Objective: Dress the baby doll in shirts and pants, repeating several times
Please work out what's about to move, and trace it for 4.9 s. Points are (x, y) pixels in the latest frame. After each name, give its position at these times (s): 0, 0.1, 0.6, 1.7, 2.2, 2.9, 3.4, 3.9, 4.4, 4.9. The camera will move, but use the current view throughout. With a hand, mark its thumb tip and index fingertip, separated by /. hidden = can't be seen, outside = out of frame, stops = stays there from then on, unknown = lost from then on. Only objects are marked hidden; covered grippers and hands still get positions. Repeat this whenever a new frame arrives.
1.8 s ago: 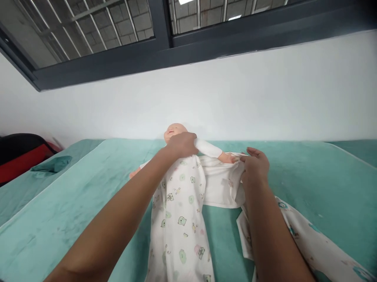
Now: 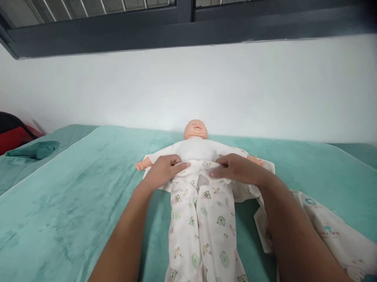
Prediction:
white baby pants with pale green print: (202, 219) (201, 217) (202, 224) (200, 251) outside outside outside hidden hidden hidden
left hand: (190, 163)/(177, 170) (187, 182)/(181, 174) (178, 157)/(177, 157) (175, 174)/(172, 174) (182, 196)/(176, 186) (179, 238)/(175, 212) (176, 250)/(175, 228) outside/(174, 239) outside unknown
right hand: (209, 173)/(228, 174) (212, 186)/(226, 180) (208, 156)/(217, 160) (205, 176)/(212, 182) (205, 200)/(213, 187) (207, 222)/(215, 208) (218, 240)/(218, 225) outside/(228, 238) outside unknown

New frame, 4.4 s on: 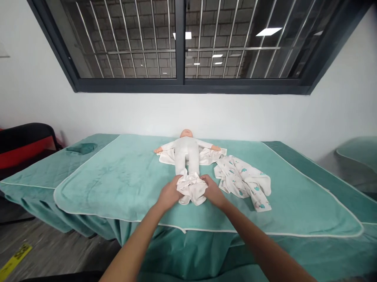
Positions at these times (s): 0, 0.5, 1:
white baby pants with pale green print: (191, 188) (193, 218) (193, 209)
left hand: (187, 190)/(186, 177) (170, 221)/(184, 202) unknown
right hand: (197, 189)/(197, 182) (217, 226)/(209, 210) (201, 182)/(205, 174)

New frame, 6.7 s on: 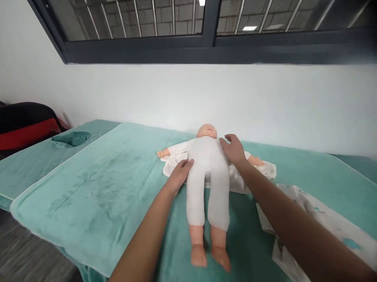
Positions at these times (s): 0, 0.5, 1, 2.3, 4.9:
baby doll with white cloth body: (207, 160) (182, 139) (143, 141) (144, 144) (144, 144)
white baby shirt with faint print: (237, 179) (237, 179) (237, 179) (213, 174) hidden
white baby shirt with teal print: (318, 223) (318, 223) (318, 223) (318, 223) (287, 206)
left hand: (193, 159)/(195, 162) (163, 150)/(172, 149) (128, 154)/(138, 143) (187, 166)/(191, 158) unknown
right hand: (220, 139)/(224, 136) (190, 128)/(191, 135) (161, 137)/(159, 129) (178, 168)/(176, 166) (311, 249)/(307, 238)

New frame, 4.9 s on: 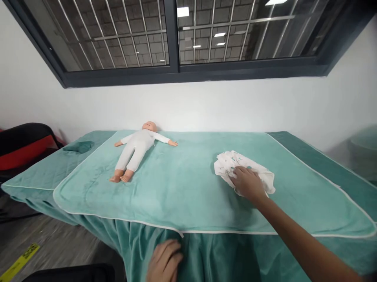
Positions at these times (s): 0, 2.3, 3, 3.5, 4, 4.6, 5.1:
white baby shirt with teal print: (244, 171) (234, 150) (189, 192) (185, 189) (189, 182) (194, 158) (193, 168)
white baby pants with teal print: hidden hidden (238, 154) (284, 187) stops
right hand: (233, 176)/(234, 173) (232, 113)/(235, 116) (238, 161)/(236, 159) (235, 173)/(229, 162) (197, 158)/(202, 159) (233, 142)/(228, 141) (203, 157)/(200, 156)

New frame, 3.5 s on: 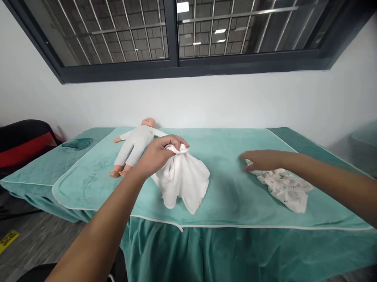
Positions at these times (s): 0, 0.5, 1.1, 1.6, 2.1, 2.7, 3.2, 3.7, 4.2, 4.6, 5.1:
white baby shirt with teal print: (183, 179) (187, 173) (193, 152) (194, 166) (192, 162) stops
left hand: (183, 151)/(179, 152) (171, 145)/(171, 144) (151, 137)/(152, 131) (179, 152)/(183, 149) (181, 151)/(185, 141) (186, 148)/(187, 143) (186, 149)/(188, 146) (184, 151)/(185, 149) (182, 150)/(183, 147) stops
right hand: (235, 166)/(229, 156) (196, 149)/(201, 151) (232, 135)/(227, 135) (202, 152)/(199, 152) (195, 151)/(194, 148) (201, 147)/(204, 141) (199, 148)/(201, 144) (194, 150)/(198, 144) (193, 147)/(198, 140) stops

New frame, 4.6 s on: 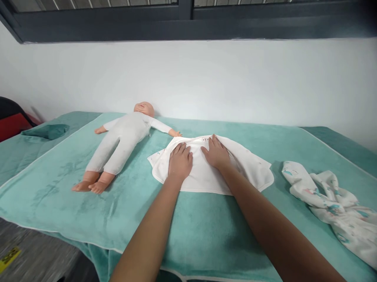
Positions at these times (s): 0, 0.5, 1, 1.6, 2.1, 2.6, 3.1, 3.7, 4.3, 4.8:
white baby shirt with teal print: (204, 168) (204, 167) (204, 166) (205, 166) (205, 167) (207, 168) (208, 167) (210, 166) stops
left hand: (191, 153)/(191, 148) (192, 153)/(190, 145) (192, 153)/(190, 147) (193, 154)/(192, 147) (197, 151)/(195, 145) (200, 144)/(194, 138) (182, 162)/(184, 155) (144, 150)/(143, 150) (168, 187)/(179, 182) (159, 184)/(167, 189)
right hand: (203, 148)/(210, 138) (205, 147)/(211, 135) (207, 146)/(213, 135) (209, 145)/(214, 135) (207, 144)/(214, 137) (210, 144)/(212, 138) (196, 152)/(194, 146) (191, 157)/(190, 147) (190, 157)/(188, 148) (187, 166)/(181, 159)

